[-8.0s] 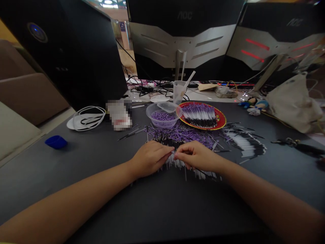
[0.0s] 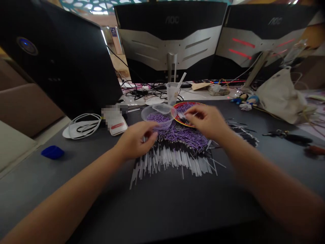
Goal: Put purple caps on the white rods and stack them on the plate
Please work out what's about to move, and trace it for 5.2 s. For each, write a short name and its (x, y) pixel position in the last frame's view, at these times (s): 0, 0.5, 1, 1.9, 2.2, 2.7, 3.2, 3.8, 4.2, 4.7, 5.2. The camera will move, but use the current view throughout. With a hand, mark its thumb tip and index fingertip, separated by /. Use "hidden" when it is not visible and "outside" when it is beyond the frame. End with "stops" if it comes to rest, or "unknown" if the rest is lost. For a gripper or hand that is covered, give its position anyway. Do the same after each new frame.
small purple cap: hidden hidden hidden hidden (171, 140) (173, 144) (173, 142) (171, 144) (172, 147) (171, 148) hidden
left hand: (154, 139)/(158, 134) (153, 152)/(160, 150) (151, 152)/(153, 154) (160, 147)/(165, 143) (162, 148)/(165, 145) (166, 151)/(169, 148) (165, 151)/(167, 151) (164, 149)/(166, 149) (163, 152)/(165, 151) (161, 152)/(163, 151) (162, 148)/(164, 144)
right hand: (186, 122)/(184, 122) (185, 137)/(186, 138) (186, 134)/(186, 135) (176, 142)/(172, 135) (175, 139)/(171, 139) (175, 141)/(173, 143) (175, 140)/(173, 141) (174, 144)/(171, 143) (174, 148)/(171, 149) (172, 148)/(168, 149) (191, 133)/(186, 131)

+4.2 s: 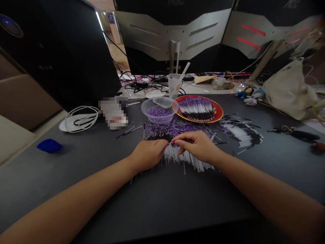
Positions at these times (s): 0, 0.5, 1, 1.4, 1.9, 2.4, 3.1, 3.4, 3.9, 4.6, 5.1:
left hand: (163, 147)/(165, 146) (162, 147)/(163, 146) (162, 143)/(165, 139) (164, 148)/(168, 144) (164, 148)/(168, 144) (165, 147)/(169, 144) (164, 146)/(168, 143) (164, 146)/(168, 143) (168, 148)/(171, 141) (165, 144)/(166, 138) (164, 147)/(171, 142)
right hand: (175, 143)/(171, 143) (173, 143)/(169, 144) (192, 127)/(188, 126) (191, 130)/(189, 131) (192, 129)/(189, 129) (187, 135)/(187, 135) (193, 129)/(192, 130) (195, 135)/(196, 137) (178, 141)/(174, 142) (177, 137)/(176, 136) (177, 135)/(177, 134)

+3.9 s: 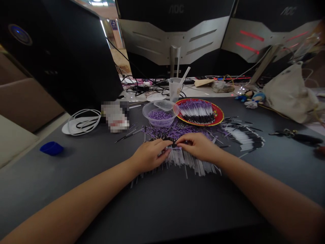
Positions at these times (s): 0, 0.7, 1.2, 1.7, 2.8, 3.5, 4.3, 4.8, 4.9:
white rod with black tip: (173, 148) (172, 140) (174, 141) (178, 133) (180, 134) (183, 131) (173, 142) (177, 145) (179, 145)
left hand: (169, 152)/(172, 144) (166, 147)/(167, 141) (165, 150)/(172, 145) (163, 147)/(173, 136) (162, 147)/(172, 136) (163, 145)/(172, 136) (164, 144)/(168, 141) (170, 153)/(179, 146) (170, 154)/(181, 145)
right hand: (180, 144)/(176, 145) (179, 140)/(177, 139) (178, 138)/(178, 137) (187, 129)/(187, 128) (188, 129)/(187, 128) (187, 129)/(185, 128) (182, 143)/(180, 143) (177, 153)/(178, 158) (177, 151)/(178, 155)

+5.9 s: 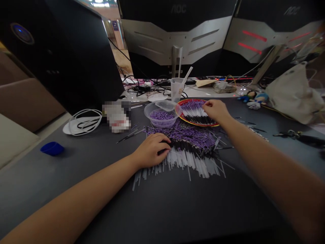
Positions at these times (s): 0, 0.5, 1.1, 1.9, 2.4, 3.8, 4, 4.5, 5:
white rod with black tip: hidden (173, 141) (169, 139) (177, 143) (175, 142) (173, 139) (171, 140) (173, 142) (170, 150)
small purple cap: hidden hidden (190, 138) (187, 139) (184, 136) (178, 139) hidden hidden hidden
left hand: (168, 151)/(172, 150) (165, 143)/(168, 141) (165, 143)/(168, 139) (169, 146)/(171, 144) (169, 148)/(172, 144) (168, 142)/(170, 139) (167, 141)/(169, 137) (169, 144)/(171, 140) (172, 153)/(176, 148)
right hand: (204, 107)/(203, 108) (192, 138)/(194, 140) (192, 139)/(192, 140) (186, 139)/(188, 136) (186, 135)/(187, 134) (180, 145)/(176, 141) (177, 151)/(173, 145) (177, 149)/(175, 148) (184, 135)/(185, 130)

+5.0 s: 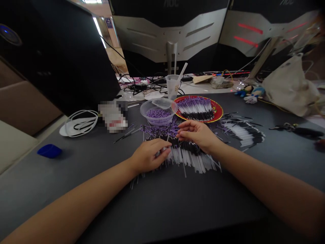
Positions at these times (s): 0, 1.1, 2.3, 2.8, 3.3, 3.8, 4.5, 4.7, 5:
white rod with black tip: (166, 148) (183, 128) (173, 150) (195, 110) (204, 105) hidden hidden hidden hidden
left hand: (168, 151)/(172, 146) (165, 149)/(174, 143) (166, 155)/(177, 144) (161, 143)/(166, 131) (162, 144)/(167, 134) (160, 141)/(161, 138) (159, 145)/(154, 148) stops
right hand: (179, 132)/(180, 127) (186, 123)/(189, 118) (173, 156)/(173, 156) (195, 108)/(195, 109) (205, 101)/(204, 103) (200, 104)/(203, 101) (186, 135)/(186, 136) (185, 134)/(184, 135) (183, 141)/(181, 142)

